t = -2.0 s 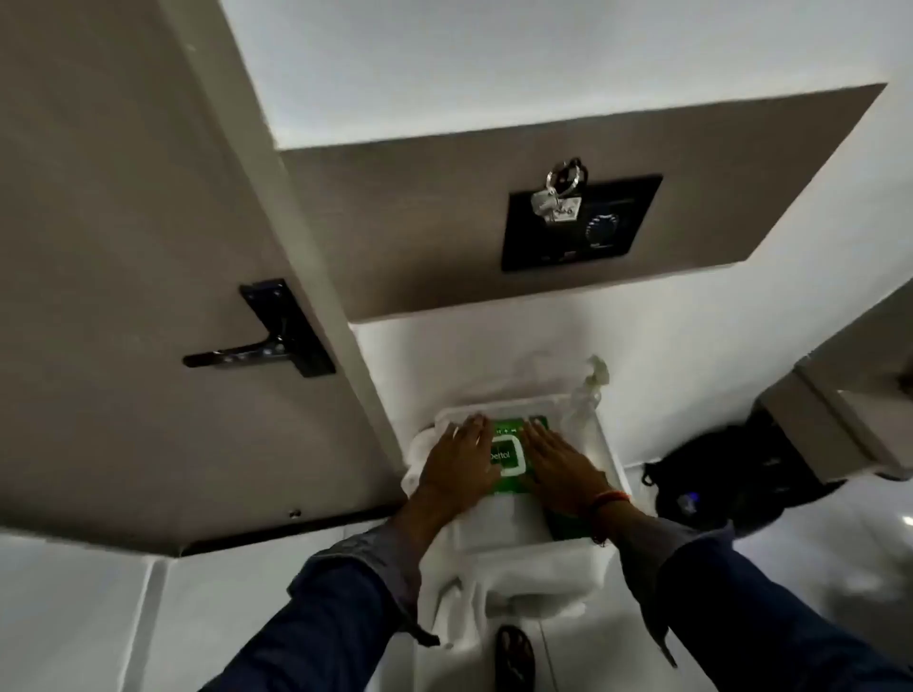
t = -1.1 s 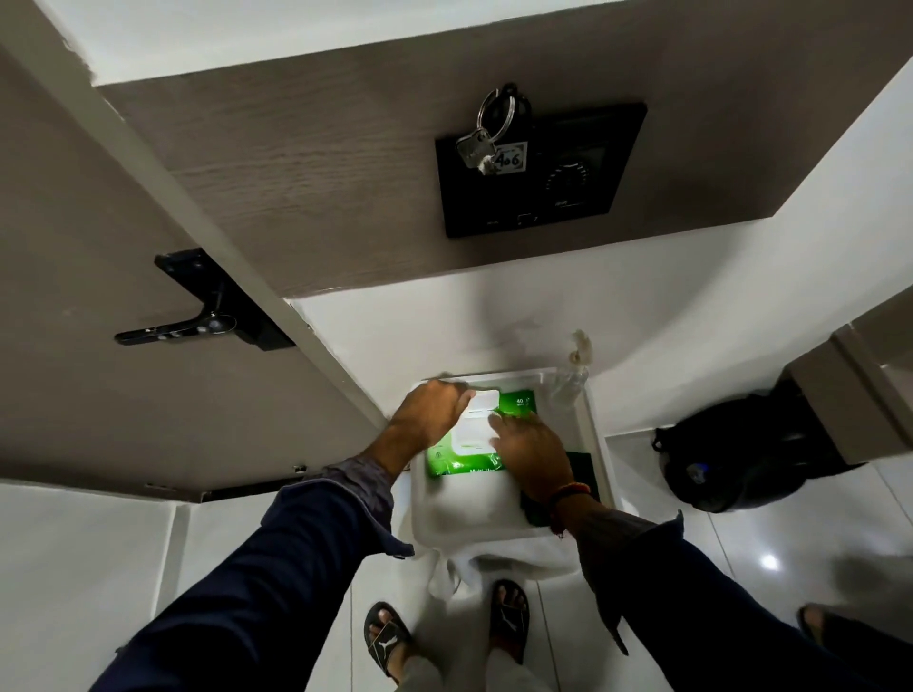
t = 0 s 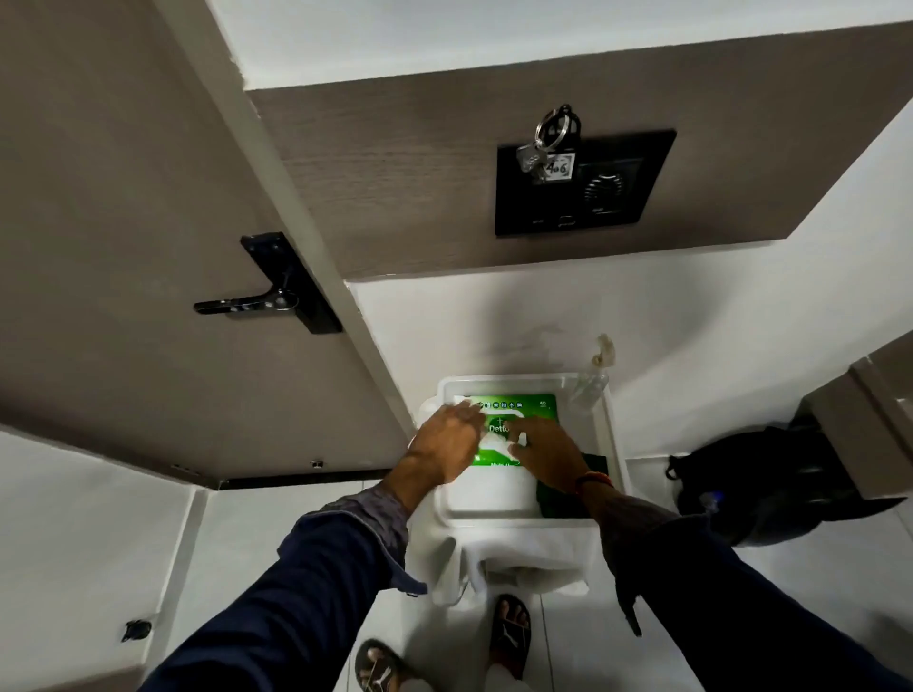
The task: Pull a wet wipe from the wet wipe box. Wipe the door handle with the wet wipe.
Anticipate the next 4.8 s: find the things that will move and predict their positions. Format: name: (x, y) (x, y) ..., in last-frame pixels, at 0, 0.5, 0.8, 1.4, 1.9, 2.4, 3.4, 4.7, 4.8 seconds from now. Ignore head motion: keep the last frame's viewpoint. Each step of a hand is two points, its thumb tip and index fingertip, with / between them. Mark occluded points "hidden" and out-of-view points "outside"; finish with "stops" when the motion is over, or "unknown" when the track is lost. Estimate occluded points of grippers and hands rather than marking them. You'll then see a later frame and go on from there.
white wet wipe: (495, 444) (402, 377) (321, 375) (240, 373) (234, 366) (235, 374) (245, 299) (256, 297) (222, 305)
left hand: (477, 432)/(478, 421) (378, 368)/(388, 389) (284, 340)/(293, 364) (208, 327)/(225, 350) (208, 345)/(225, 345) (200, 354)/(194, 343) (268, 322)/(262, 301) (312, 281)/(258, 291) (264, 287)/(220, 297)
right hand: (514, 442)/(516, 443) (427, 393)/(419, 396) (369, 332)/(354, 369) (238, 354)/(241, 353) (244, 348)/(241, 348) (257, 331)/(250, 343) (277, 277)/(294, 275) (294, 198)/(258, 112) (296, 199)/(260, 113)

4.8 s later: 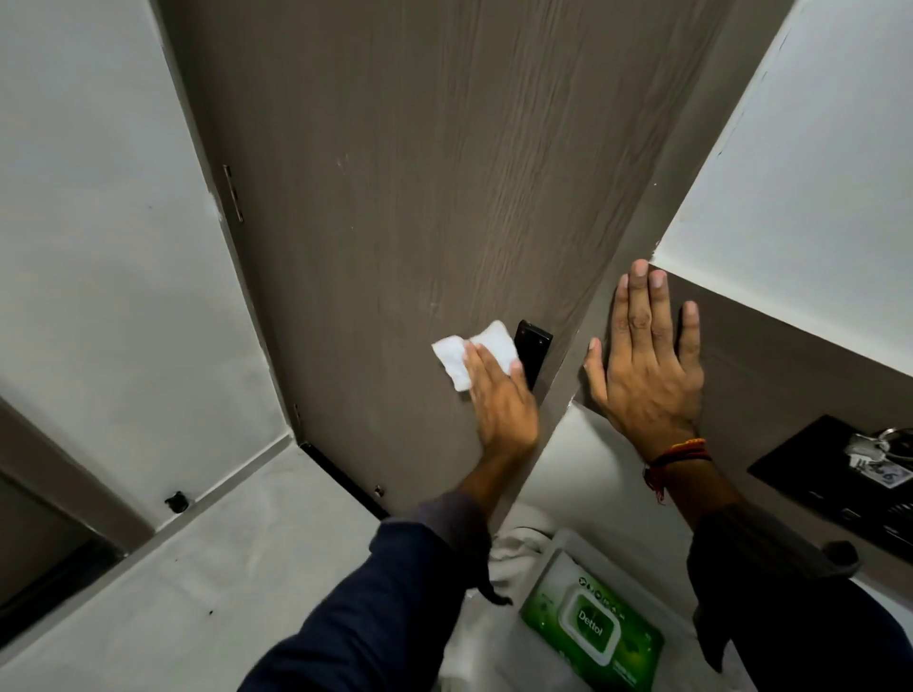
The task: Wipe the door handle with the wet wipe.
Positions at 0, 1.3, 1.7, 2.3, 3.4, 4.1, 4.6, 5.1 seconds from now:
white wet wipe: (475, 355) (499, 371) (502, 365) (515, 360) (508, 369) (497, 368) (482, 348) (491, 357)
left hand: (513, 365)/(476, 348) (510, 429)/(502, 377) (470, 388)/(499, 376) (490, 422)/(518, 377) (488, 420)/(515, 380) (464, 395)/(495, 368) (466, 394)/(482, 358) (472, 395)/(494, 365)
right hand: (602, 334)/(638, 276) (607, 331)/(642, 276) (609, 332)/(642, 280) (608, 333)/(643, 280) (604, 333)/(638, 280) (604, 336)/(641, 282) (598, 336)/(632, 281) (501, 401)/(488, 401)

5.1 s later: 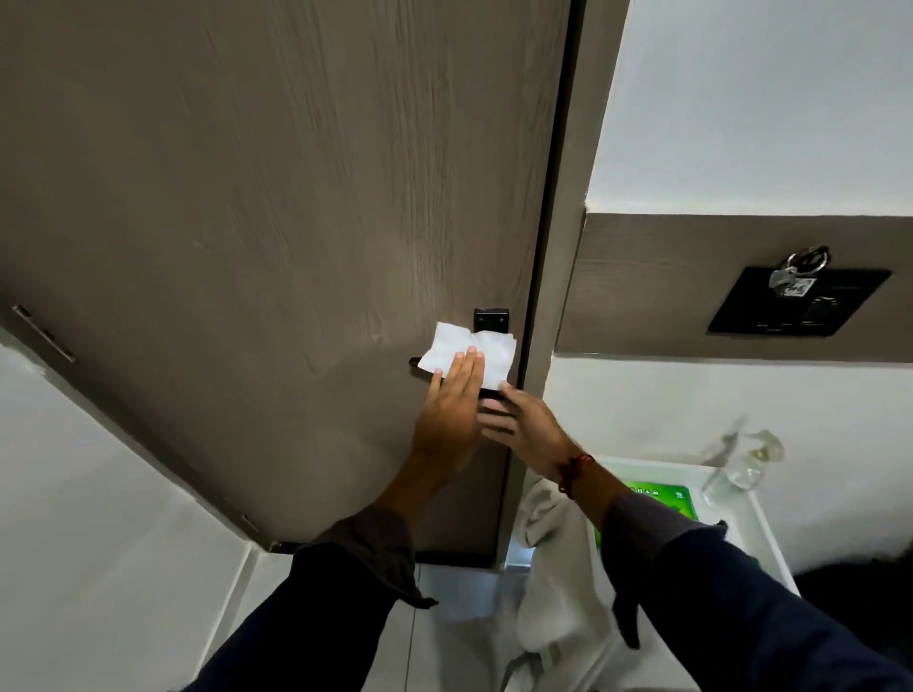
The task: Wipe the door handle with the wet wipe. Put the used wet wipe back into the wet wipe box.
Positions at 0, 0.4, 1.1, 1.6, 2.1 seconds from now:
white wet wipe: (469, 355) (510, 396) (670, 475) (667, 513) (659, 567)
left hand: (474, 397)/(475, 360) (483, 383)/(479, 348) (664, 467)/(664, 439) (657, 514)/(651, 491) (643, 543)/(632, 538)
right hand: (498, 388)/(481, 394) (529, 394)/(512, 378) (685, 474)/(678, 458) (690, 526)/(679, 498) (683, 554)/(690, 564)

